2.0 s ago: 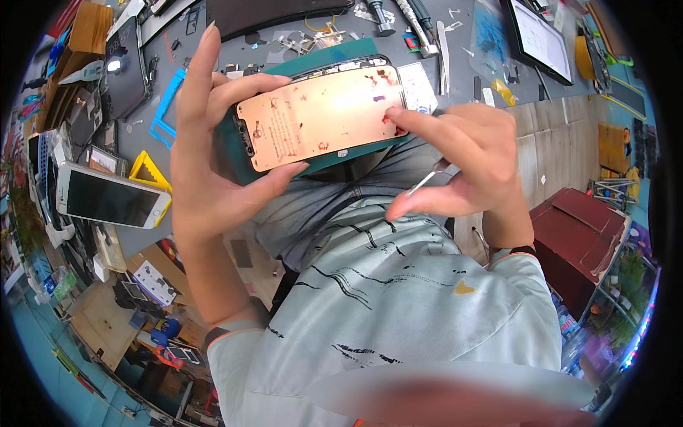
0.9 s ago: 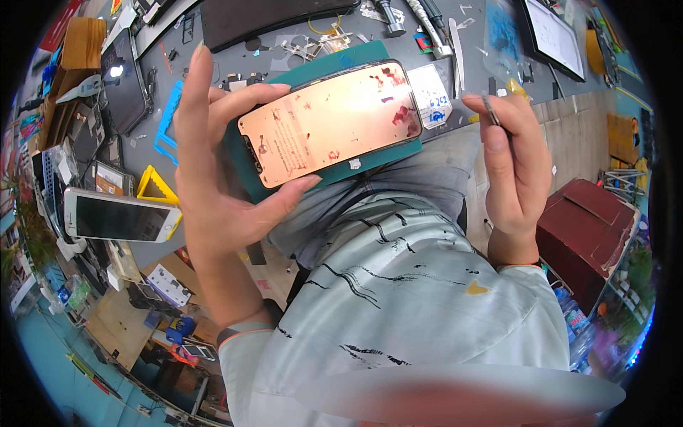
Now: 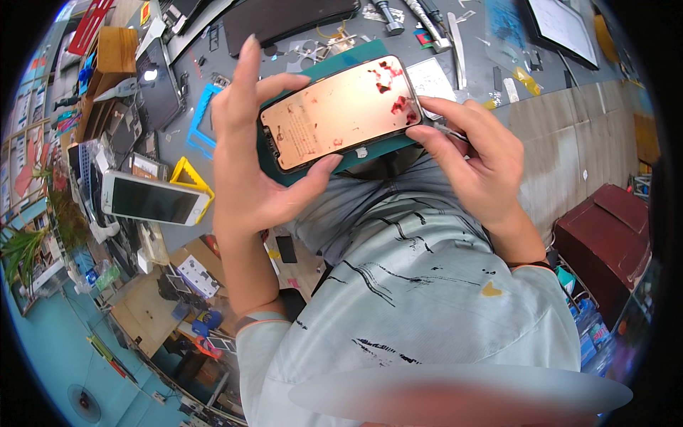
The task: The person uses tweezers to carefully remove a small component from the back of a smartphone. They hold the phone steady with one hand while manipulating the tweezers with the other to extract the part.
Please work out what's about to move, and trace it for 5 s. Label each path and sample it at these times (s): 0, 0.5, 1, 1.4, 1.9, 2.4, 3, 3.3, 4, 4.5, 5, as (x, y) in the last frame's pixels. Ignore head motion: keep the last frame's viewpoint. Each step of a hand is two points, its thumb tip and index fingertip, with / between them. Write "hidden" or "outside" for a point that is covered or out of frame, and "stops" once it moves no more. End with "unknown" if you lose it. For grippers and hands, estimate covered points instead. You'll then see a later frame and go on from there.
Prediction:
smartphone with lit peach screen: (340, 112) (342, 114) (332, 118) (327, 119) (341, 113) (341, 111) (344, 112) (347, 110) (354, 112) (354, 115) (358, 108)
metal tweezers: (451, 132) (454, 162) (385, 179) (404, 183) (476, 147) (474, 146) (472, 151) (472, 154) (448, 137) (455, 128) (453, 129)
left hand: (325, 155)/(253, 40) (351, 148)/(270, 19) (344, 138)/(278, 12) (347, 136)/(275, 10) (352, 144)/(262, 20) (358, 146)/(279, 9) (348, 148)/(310, 6) (361, 142)/outside (364, 120)/(380, 9) (380, 132)/outside (393, 125)/outside
right hand: (416, 134)/(422, 100) (423, 148)/(417, 110) (395, 160)/(329, 135) (403, 153)/(337, 124) (424, 143)/(429, 95) (416, 133)/(425, 90) (415, 136)/(424, 95) (413, 136)/(422, 94) (452, 158)/(449, 124) (429, 134)/(430, 111) (429, 136)/(430, 113)

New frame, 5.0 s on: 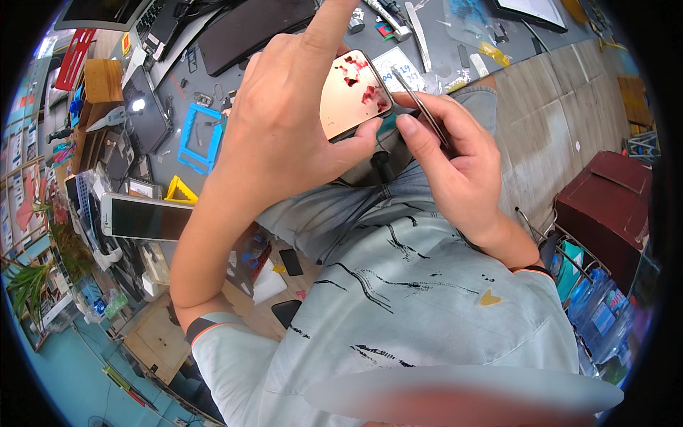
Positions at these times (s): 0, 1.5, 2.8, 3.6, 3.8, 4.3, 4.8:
metal tweezers: (425, 112) (408, 127) (411, 127) (411, 131) (410, 129) (409, 122) (410, 113)
left hand: (364, 118)/outside (365, 112)/outside (355, 119)/outside (359, 125)/(368, 10) (359, 129)/(375, 15) (360, 135)/(386, 28) (362, 138)/(395, 37)
right hand: (402, 123)/(401, 101) (427, 157)/(408, 117) (431, 143)/(419, 113) (418, 154)/(411, 120) (419, 148)/(415, 120) (418, 142)/(413, 115) (423, 124)/(418, 103)

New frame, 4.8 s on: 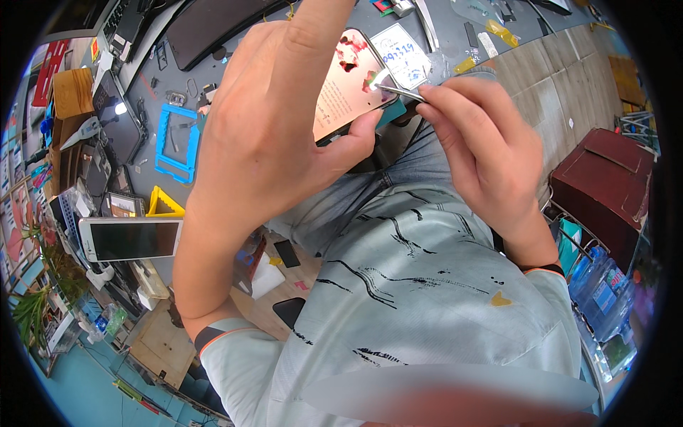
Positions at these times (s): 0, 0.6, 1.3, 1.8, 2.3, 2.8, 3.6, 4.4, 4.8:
metal tweezers: (416, 97) (416, 83) (424, 70) (429, 59) (424, 90) (432, 79) (423, 78) (420, 84) (415, 106)
left hand: (362, 128)/(412, 7) (361, 116)/(410, 3) (351, 113)/(390, 4) (353, 106)/(396, 1) (353, 110)/(371, 0) (342, 111)/(340, 2) (350, 115)/outside (350, 122)/outside (367, 122)/outside
right hand: (430, 110)/(427, 87) (432, 93)/(427, 74) (425, 81)/(430, 66) (426, 72)/(421, 52) (436, 97)/(421, 76) (440, 91)/(417, 67) (439, 86)/(418, 59) (455, 92)/(414, 62) (445, 127)/(412, 102)

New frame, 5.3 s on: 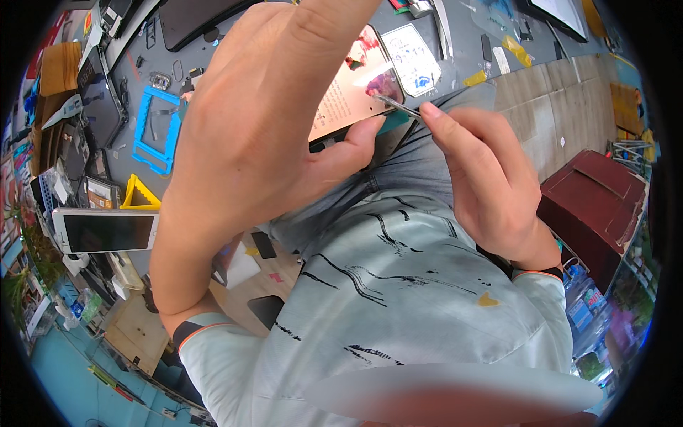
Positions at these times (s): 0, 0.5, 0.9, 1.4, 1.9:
metal tweezers: (418, 115) (416, 115) (411, 117) (401, 122) (403, 124)
left hand: (369, 136)/outside (375, 143)/outside (376, 145)/outside (382, 146)/outside (386, 147)/outside
right hand: (444, 139)/(426, 106) (442, 142)/(423, 100) (442, 156)/(418, 103) (438, 165)/(405, 120) (435, 151)/(410, 116)

